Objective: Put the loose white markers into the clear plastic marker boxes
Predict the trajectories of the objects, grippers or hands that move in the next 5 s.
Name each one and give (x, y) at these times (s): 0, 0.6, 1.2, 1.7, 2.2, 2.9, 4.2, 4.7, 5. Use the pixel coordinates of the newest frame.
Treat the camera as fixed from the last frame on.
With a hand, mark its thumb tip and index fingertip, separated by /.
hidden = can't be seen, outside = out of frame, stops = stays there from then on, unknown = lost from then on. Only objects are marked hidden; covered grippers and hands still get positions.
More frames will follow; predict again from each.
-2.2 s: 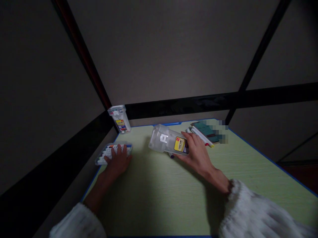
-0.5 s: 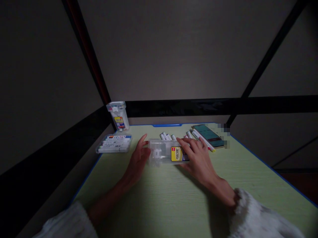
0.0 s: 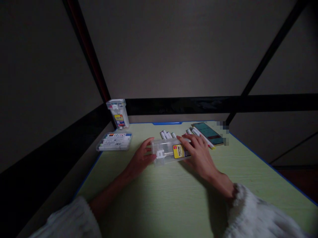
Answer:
clear hinged marker box with yellow label: (171, 151) (173, 151) (172, 151) (171, 151) (170, 151) (172, 140) (171, 144) stops
left hand: (156, 155)/(154, 139) (159, 156)/(155, 141) (160, 158)/(154, 144) (162, 158)/(154, 146) (164, 160)/(153, 147) (164, 156)/(155, 146) (168, 162)/(164, 155) (168, 163)/(166, 157) (168, 166)/(162, 151)
right hand: (185, 153)/(177, 137) (189, 155)/(178, 139) (190, 153)/(176, 139) (189, 154)/(176, 139) (189, 155)/(174, 140) (184, 147)/(201, 125) (173, 156)/(174, 142) (173, 154)/(173, 145) (174, 153)/(173, 146)

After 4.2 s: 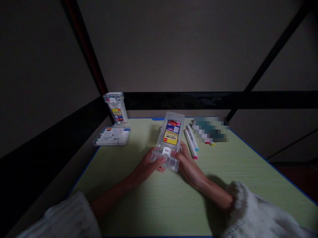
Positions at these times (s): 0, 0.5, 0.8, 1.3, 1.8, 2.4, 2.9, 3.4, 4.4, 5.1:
clear hinged marker box with yellow label: (170, 139) (170, 140) (171, 139) (172, 140) (173, 141) (172, 140) (167, 139) (161, 136) (157, 138) (155, 137)
left hand: (167, 159)/(163, 152) (166, 160)/(164, 153) (166, 162)/(161, 147) (168, 171)/(160, 146) (169, 181)/(161, 143) (167, 181)/(159, 141) (166, 178)/(156, 140) (165, 171)/(152, 136) (164, 168)/(151, 137) (161, 166)/(150, 137)
right hand: (172, 152)/(173, 138) (173, 150)/(172, 141) (173, 149)/(173, 142) (177, 145)/(172, 140) (181, 140)/(173, 138) (187, 139)/(171, 135) (174, 146)/(169, 146) (168, 137)/(163, 140) (165, 140)/(162, 138) (165, 143)/(161, 135)

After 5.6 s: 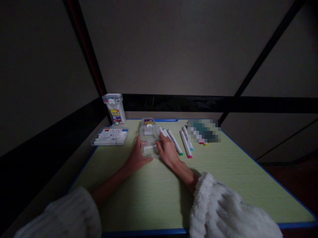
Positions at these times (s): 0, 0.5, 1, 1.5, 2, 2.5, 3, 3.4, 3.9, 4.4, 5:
white marker with purple ends: (162, 134) (162, 134) (162, 134) (162, 134) (162, 134) (162, 134) (162, 134) (163, 134) (163, 130) (163, 126) (157, 127)
left hand: (152, 158)/(142, 134) (150, 156)/(142, 134) (151, 153)/(140, 133) (148, 151)/(148, 142) (153, 154)/(158, 150) (154, 152)/(158, 150) (154, 151)/(159, 151) (155, 152)/(159, 154) (155, 153)/(159, 155) (153, 153)/(158, 154) (148, 143)/(140, 134)
right hand: (158, 142)/(157, 132) (155, 143)/(157, 133) (155, 143)/(157, 134) (160, 145)/(158, 138) (172, 146)/(173, 147) (164, 146)/(168, 146) (164, 145)/(168, 147) (165, 146)/(167, 150) (168, 142)/(169, 148) (170, 139)/(169, 144) (168, 141)/(168, 144)

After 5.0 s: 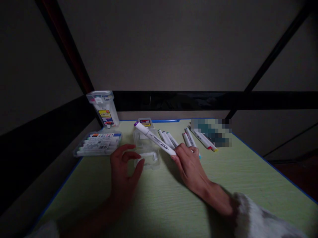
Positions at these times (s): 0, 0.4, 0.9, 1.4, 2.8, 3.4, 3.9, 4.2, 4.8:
white marker with purple ends: (156, 139) (145, 159) (150, 157) (150, 158) (148, 160) (150, 162) stops
left hand: (143, 161)/(130, 148) (138, 158)/(124, 144) (136, 156)/(131, 151) (137, 156)/(132, 152) (137, 158)/(133, 151) (139, 158)/(134, 150) (140, 159)/(135, 151) (138, 158)/(135, 150) (137, 157)/(133, 145)
right hand: (172, 155)/(171, 158) (166, 164)/(168, 165) (170, 160)/(171, 160) (168, 161)/(170, 163) (167, 166)/(165, 166) (166, 167)/(168, 170) (165, 168)/(166, 170) (165, 169)/(166, 171) (164, 170)/(163, 168)

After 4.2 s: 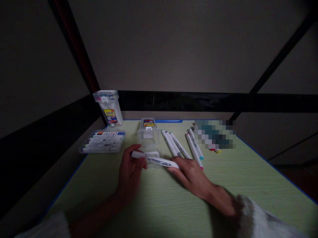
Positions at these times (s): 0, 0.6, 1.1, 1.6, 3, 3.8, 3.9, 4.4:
white marker with purple ends: (156, 160) (155, 160) (158, 162) (163, 167) (167, 167) (167, 163) (167, 162) (166, 159)
left hand: (143, 156)/(140, 148) (142, 154)/(138, 143) (141, 154)/(137, 145) (145, 156)/(144, 149) (147, 158)/(151, 146) (149, 161)/(156, 152) (150, 162)/(157, 153) (152, 166)/(160, 156)
right hand: (169, 167)/(169, 169) (168, 169)/(166, 166) (171, 173)/(166, 166) (173, 179)/(166, 171) (172, 177)/(167, 172) (177, 174)/(167, 170) (178, 173)/(167, 170) (174, 172)/(164, 165)

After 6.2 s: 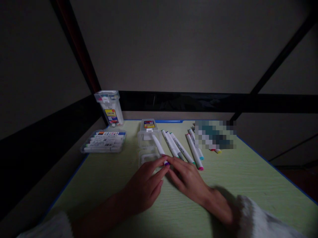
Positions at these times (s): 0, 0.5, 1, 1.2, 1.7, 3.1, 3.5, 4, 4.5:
white marker with purple ends: (160, 149) (158, 146) (157, 144) (157, 143) (156, 142) stops
left hand: (159, 180)/(172, 167) (157, 177)/(169, 163) (157, 175)/(168, 161) (156, 175)/(167, 160) (156, 174)/(165, 159) (155, 175)/(165, 162) stops
right hand: (168, 170)/(160, 160) (169, 170)/(161, 156) (168, 170)/(162, 156) (168, 170)/(161, 154) (168, 171)/(161, 151) (176, 161)/(171, 152) (173, 162)/(168, 152) (175, 160)/(170, 156) (175, 159)/(172, 157)

